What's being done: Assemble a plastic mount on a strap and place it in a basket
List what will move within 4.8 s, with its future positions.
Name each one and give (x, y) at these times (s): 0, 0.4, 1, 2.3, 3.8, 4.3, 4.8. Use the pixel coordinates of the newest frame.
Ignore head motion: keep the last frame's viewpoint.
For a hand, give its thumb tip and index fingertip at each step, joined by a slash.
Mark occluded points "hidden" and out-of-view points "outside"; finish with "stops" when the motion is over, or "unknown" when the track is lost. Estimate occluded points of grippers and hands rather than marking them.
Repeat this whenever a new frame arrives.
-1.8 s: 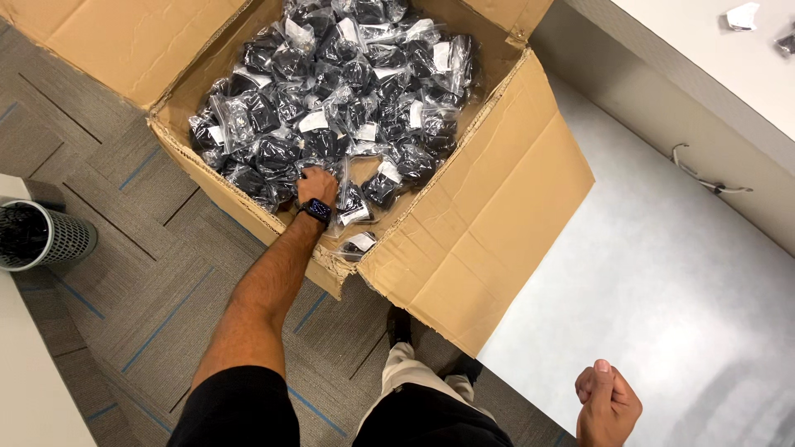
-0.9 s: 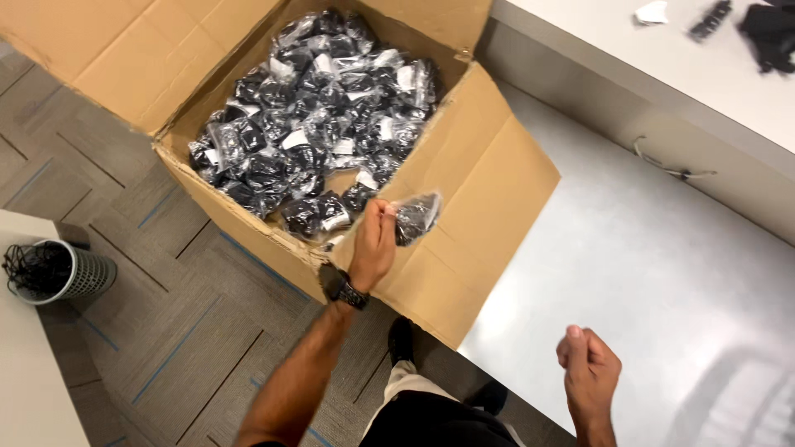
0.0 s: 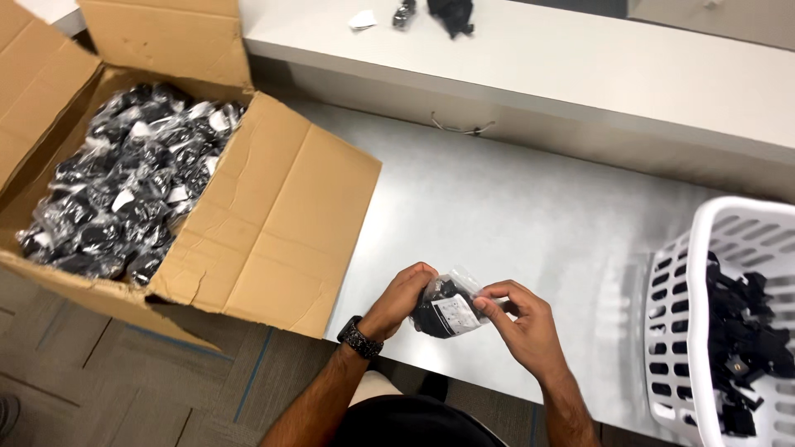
clear plastic bag: (451, 302) (449, 280) (462, 282) (462, 260) (447, 260) (472, 264) (469, 263)
black strap with mounting plate: (440, 310) (438, 287) (453, 275) hidden (443, 254) hidden hidden
white paper label: (457, 313) (454, 289) hidden hidden hidden hidden hidden
left hand: (430, 273)/(435, 284) (444, 279)/(438, 257) (454, 291)/(458, 283) (463, 273)/(450, 286) (464, 276)/(463, 271) (470, 273)/(466, 276) (473, 273)/(464, 282)
right hand: (478, 301)/(477, 301) (483, 285)/(479, 281) (460, 288)/(463, 288) (459, 288)/(459, 291) (454, 291)/(467, 278) (464, 284)/(470, 278) (467, 283)/(471, 279)

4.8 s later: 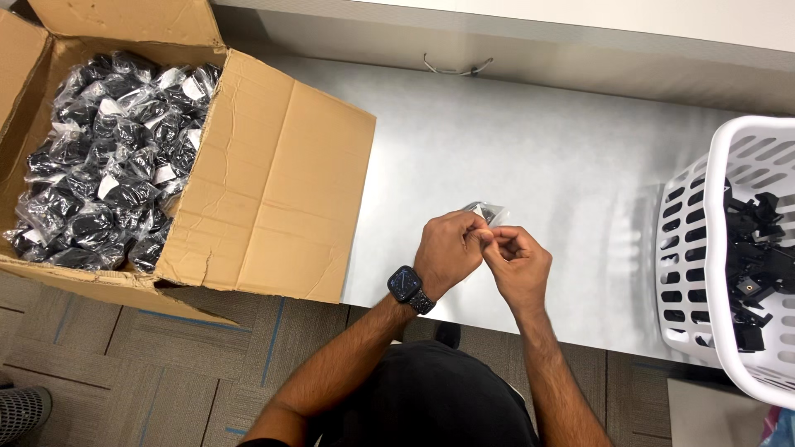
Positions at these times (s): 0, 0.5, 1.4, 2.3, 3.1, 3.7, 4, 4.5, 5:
clear plastic bag: (487, 216) (481, 215) (495, 242) (473, 246) (462, 237) (443, 247) stops
black strap with mounting plate: hidden hidden (494, 244) (457, 249) (450, 240) (431, 253) stops
white paper label: hidden hidden hidden (475, 250) (471, 241) (445, 254) stops
left hand: (493, 226)/(484, 236) (491, 231)/(485, 231) (470, 236)/(460, 241) (440, 218)/(458, 220) (443, 233)/(446, 216) (421, 240)/(426, 237) stops
right hand: (486, 237)/(489, 232) (485, 242)/(489, 230) (523, 228)/(530, 226) (486, 247)/(491, 232) (476, 239)/(479, 225) (465, 247)/(464, 245) (478, 249)/(481, 247) (459, 249)/(457, 245) (456, 246)/(459, 242)

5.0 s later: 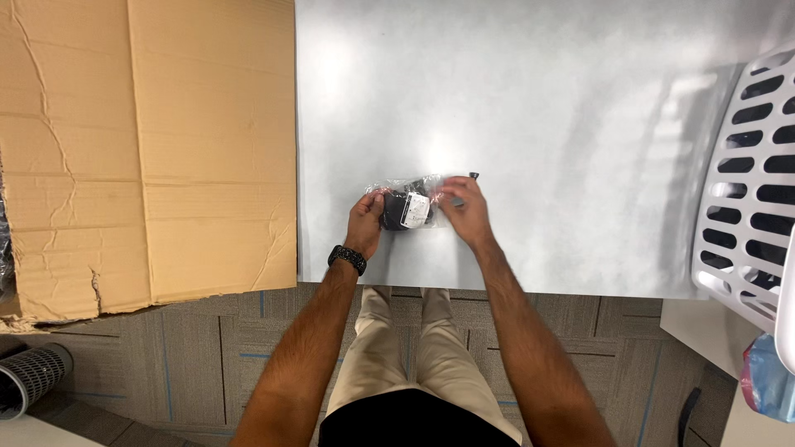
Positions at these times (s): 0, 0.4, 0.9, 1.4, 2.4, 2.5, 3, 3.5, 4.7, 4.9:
clear plastic bag: (409, 205) (411, 202) (416, 205) (376, 199) (383, 218) (382, 216) (369, 203) (350, 200) stops
black strap with mounting plate: (399, 209) (401, 207) (411, 208) (385, 199) (405, 209) (408, 209) (468, 177) (430, 220) (417, 221) (420, 221)
white paper label: (416, 210) (417, 208) (428, 211) (396, 193) hidden hidden (498, 179) (463, 196) (512, 176) (512, 176)
left hand: (382, 193)/(389, 186) (383, 188)/(389, 183) (394, 187)/(390, 190) (346, 197)/(352, 197) (375, 225)/(358, 224) (377, 224)/(359, 223) (359, 207)/(347, 203) (439, 252)/(410, 176) (410, 221)/(427, 233) (409, 228)/(412, 221)
right hand: (433, 199)/(437, 191) (429, 196)/(428, 190) (423, 208)/(420, 201) (452, 190)/(452, 189) (410, 196)/(413, 188) (410, 198)/(413, 189) (489, 182)/(490, 180) (456, 204)/(458, 206) (434, 243)/(436, 227) (440, 244)/(441, 232)

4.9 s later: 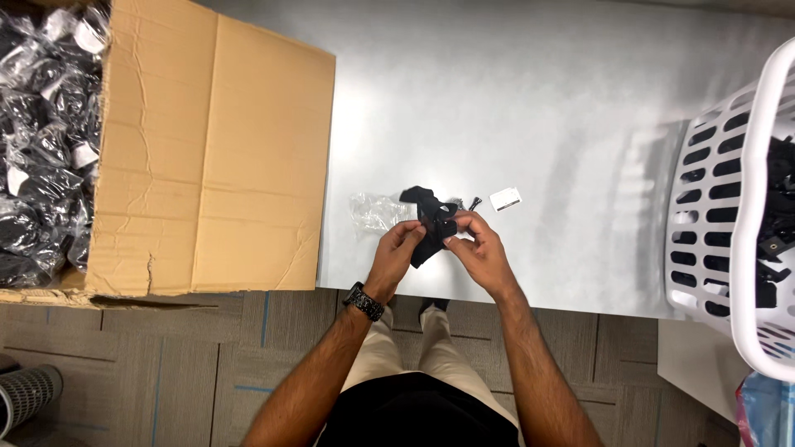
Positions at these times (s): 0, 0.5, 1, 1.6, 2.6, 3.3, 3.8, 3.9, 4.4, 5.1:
black strap with mounting plate: (431, 222) (442, 222) (442, 229) (448, 221) (454, 246) (421, 226) (394, 221) (397, 224) (395, 229) (385, 227)
small plastic-wrapped part: (456, 205) (456, 205) (456, 205) (456, 205) (456, 205) (456, 205) (456, 205) (456, 205) (440, 227) (428, 251)
left hand: (421, 229)/(424, 225) (450, 259)/(436, 207) (448, 246)/(434, 197) (429, 237)/(440, 228) (430, 233)/(417, 191) (430, 229)/(439, 227) (402, 212)/(407, 210) (405, 216)/(410, 214) (400, 221)/(405, 221) (391, 219)/(397, 221)
right hand: (447, 239)/(448, 229) (453, 233)/(455, 224) (456, 230)/(455, 219) (471, 219)/(473, 198) (465, 216)/(490, 242) (435, 235)/(456, 204) (492, 218)/(485, 201) (485, 216)/(475, 200) (452, 207)/(455, 201) (433, 223)/(436, 211)

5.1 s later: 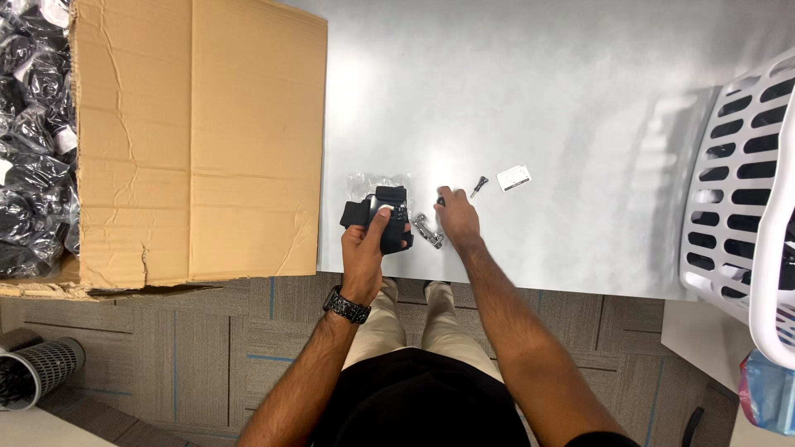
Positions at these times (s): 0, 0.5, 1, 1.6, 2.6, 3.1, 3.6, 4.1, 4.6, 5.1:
black strap with mounting plate: (384, 219) (385, 217) (398, 225) (386, 233) (377, 228) (379, 237) (376, 241) (370, 234) (431, 279) (429, 284)
small black plastic mount adapter: (441, 201) (471, 200) (466, 229) (446, 241) (429, 254) (430, 256) (424, 263) (420, 250) (458, 241) (457, 239)
left hand: (389, 210)/(396, 211) (394, 208)/(400, 208) (414, 221)/(412, 213) (409, 231)/(402, 214) (424, 237)/(405, 211) (431, 248)/(411, 225) (422, 246)/(402, 224) (418, 240)/(397, 225) (434, 243)/(460, 253) (432, 251)/(468, 260)
right hand: (436, 204)/(439, 191) (456, 202)/(467, 195) (467, 239)/(459, 210) (445, 259)/(455, 230) (427, 274)/(439, 248) (429, 276)/(441, 252) (415, 283)/(430, 263) (417, 265)/(432, 243) (462, 228)/(448, 213) (463, 224)/(448, 210)

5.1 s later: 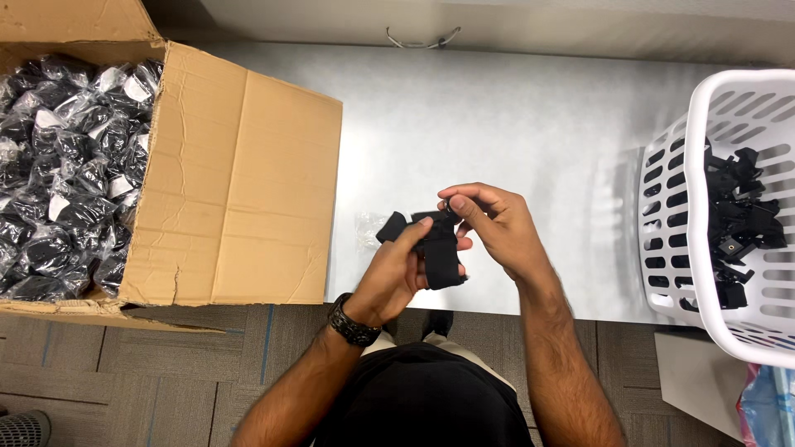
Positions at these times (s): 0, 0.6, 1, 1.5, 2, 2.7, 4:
black strap with mounting plate: (430, 245) (396, 226) (387, 233) (407, 231) (401, 254) (379, 238) (410, 228)
small black plastic mount adapter: (448, 211) (445, 227) (436, 230) (429, 219) (411, 224) (403, 213) (440, 214)
black thumb screw: (467, 220) (467, 220) (467, 220) (467, 220) (464, 228) (443, 249) (461, 249)
left hand: (431, 215)/(457, 230) (436, 228)/(433, 221) (425, 230)/(420, 216) (419, 221)/(428, 227) (395, 236)/(418, 237) (383, 225)/(404, 224) (431, 257)/(451, 257)
right hand: (451, 196)/(441, 194) (452, 235)/(447, 212) (442, 239)/(436, 218) (469, 210)/(467, 198) (473, 237)/(469, 236) (440, 262)/(450, 245) (462, 234)/(452, 233)

